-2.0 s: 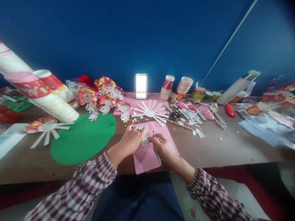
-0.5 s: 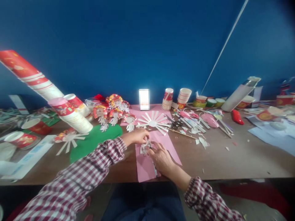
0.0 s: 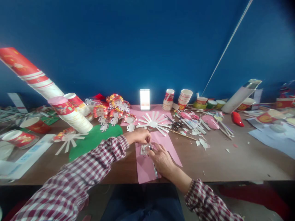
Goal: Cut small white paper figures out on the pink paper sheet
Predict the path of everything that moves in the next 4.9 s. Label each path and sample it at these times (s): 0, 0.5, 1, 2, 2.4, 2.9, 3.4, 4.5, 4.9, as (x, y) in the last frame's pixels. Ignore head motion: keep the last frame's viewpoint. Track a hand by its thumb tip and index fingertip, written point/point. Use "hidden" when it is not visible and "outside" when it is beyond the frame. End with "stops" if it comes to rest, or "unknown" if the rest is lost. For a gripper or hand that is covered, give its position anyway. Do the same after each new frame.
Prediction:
ballpoint pen: (153, 162) (154, 162) (154, 161) (158, 157) (158, 148) (156, 145) (153, 145) (152, 146) (151, 146)
right hand: (152, 155)/(146, 150) (152, 155)/(146, 149) (153, 156)/(147, 153) (153, 152)/(147, 147) (148, 145)/(145, 145) (146, 145)/(146, 144) (144, 145)/(144, 145) stops

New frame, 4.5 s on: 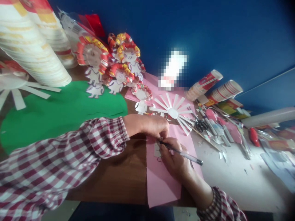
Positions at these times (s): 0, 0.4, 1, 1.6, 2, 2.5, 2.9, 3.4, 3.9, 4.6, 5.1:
ballpoint pen: (181, 152) (179, 152) (179, 152) (179, 152) (180, 152) (180, 152) (180, 152) (180, 152) (181, 153) (186, 152) (191, 140)
right hand: (163, 145)/(162, 143) (162, 145)/(162, 144) (161, 145)/(161, 144) (161, 145)/(161, 144) (161, 146)/(161, 144) (161, 146)/(161, 145) (161, 146)/(162, 146) (161, 146)/(161, 146) (161, 147)/(161, 146) (164, 146)/(164, 145) (177, 137)/(175, 138)

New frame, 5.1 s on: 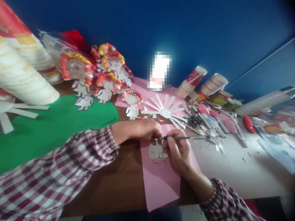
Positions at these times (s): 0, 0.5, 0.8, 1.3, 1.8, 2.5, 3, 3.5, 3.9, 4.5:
ballpoint pen: (183, 138) (182, 161) (174, 151) (171, 149) (169, 148) stops
left hand: (153, 139)/(155, 145) (156, 143)/(160, 136) (155, 141)/(158, 137) (154, 139)/(158, 138) (157, 145)/(160, 144) (153, 158)/(156, 152) stops
right hand: (169, 137)/(167, 138) (174, 149)/(165, 144) (166, 143)/(165, 142) (161, 145)/(158, 138) (161, 144)/(159, 141) stops

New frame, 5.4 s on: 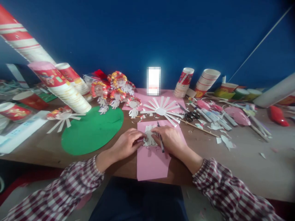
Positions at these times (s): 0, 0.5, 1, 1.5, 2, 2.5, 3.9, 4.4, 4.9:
ballpoint pen: (160, 138) (160, 138) (161, 138) (161, 138) (160, 138) (161, 139) (162, 140) (168, 138) (167, 131)
left hand: (144, 142)/(146, 138) (142, 135)/(147, 135) (137, 135)/(147, 136) (149, 133)/(143, 136) (146, 131)/(147, 133) (150, 130)/(152, 129) (149, 132)/(151, 132) stops
right hand: (153, 135)/(154, 136) (154, 135)/(154, 135) (154, 135)/(153, 134) (153, 134)/(152, 133) (154, 135)/(152, 132) (154, 136)/(152, 132) (154, 136)/(152, 131) (157, 132)/(153, 127) (154, 129)/(149, 130)

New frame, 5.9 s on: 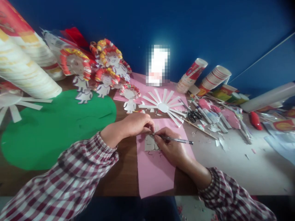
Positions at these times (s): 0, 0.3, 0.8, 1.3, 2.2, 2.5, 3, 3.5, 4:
ballpoint pen: (173, 139) (173, 139) (173, 140) (173, 140) (173, 141) (173, 141) (173, 141) (181, 142) (165, 153)
right hand: (155, 136)/(156, 137) (155, 136)/(155, 137) (155, 136)/(155, 138) (154, 137)/(155, 138) (154, 139)/(154, 141) (154, 140)/(154, 141) (153, 140)/(154, 142) (160, 137)/(158, 137) (161, 145)/(152, 143)

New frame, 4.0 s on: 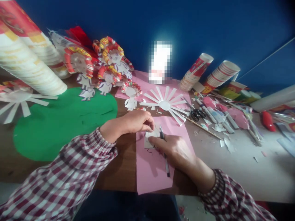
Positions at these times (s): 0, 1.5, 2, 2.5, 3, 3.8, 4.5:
ballpoint pen: (165, 151) (180, 145) (171, 134) stops
right hand: (161, 143)/(152, 141) (166, 135)/(159, 128) (156, 132)/(159, 135) (155, 131)/(158, 134) (155, 132)/(157, 135) (153, 134)/(157, 136) (153, 135)/(156, 138)

